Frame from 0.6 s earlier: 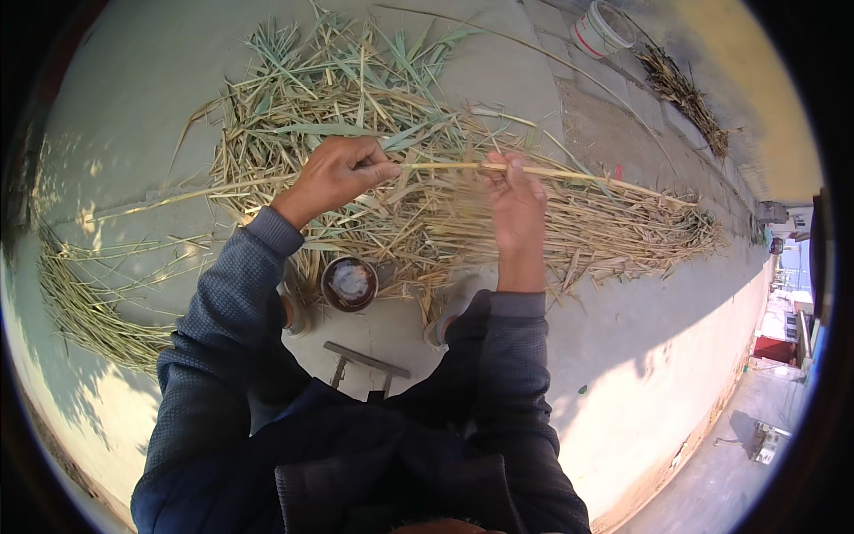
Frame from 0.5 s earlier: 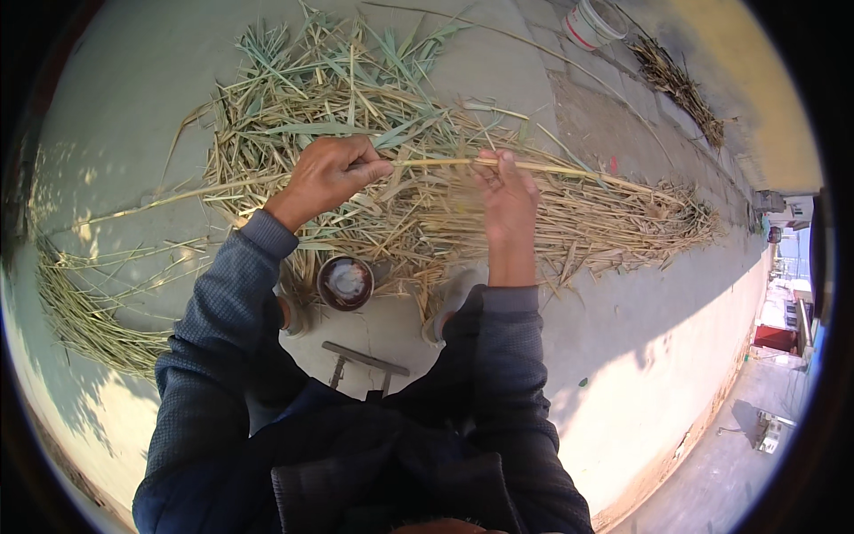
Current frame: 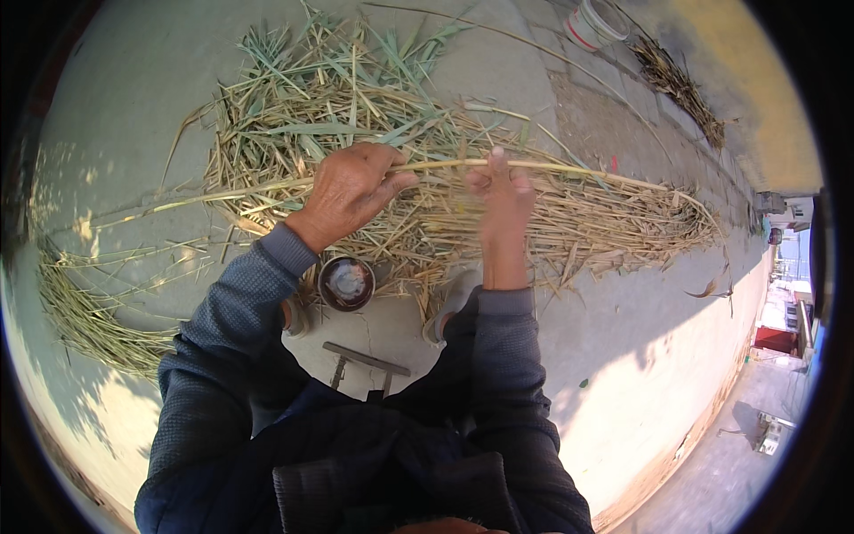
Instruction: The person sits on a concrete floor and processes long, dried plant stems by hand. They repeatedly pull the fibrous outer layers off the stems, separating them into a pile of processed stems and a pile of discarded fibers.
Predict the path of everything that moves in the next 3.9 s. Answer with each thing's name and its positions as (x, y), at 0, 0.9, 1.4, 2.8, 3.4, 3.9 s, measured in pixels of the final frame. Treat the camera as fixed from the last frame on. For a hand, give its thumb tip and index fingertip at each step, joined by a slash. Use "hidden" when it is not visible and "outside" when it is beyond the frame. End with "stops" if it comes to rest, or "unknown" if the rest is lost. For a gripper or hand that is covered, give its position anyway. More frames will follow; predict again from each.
long dried reed stem: (435, 163) (428, 165) (426, 163) (418, 162) (402, 167) (405, 169)
left hand: (411, 177)/(391, 167) (405, 175)/(381, 167) (395, 171)/(368, 176) (392, 171)/(369, 172) (402, 177)/(383, 164) (406, 166)/(395, 156)
right hand: (502, 149)/(487, 164) (474, 169)/(463, 155) (464, 164)/(456, 155) (490, 158)/(485, 150) (515, 162)/(513, 153) (489, 158)/(483, 143)

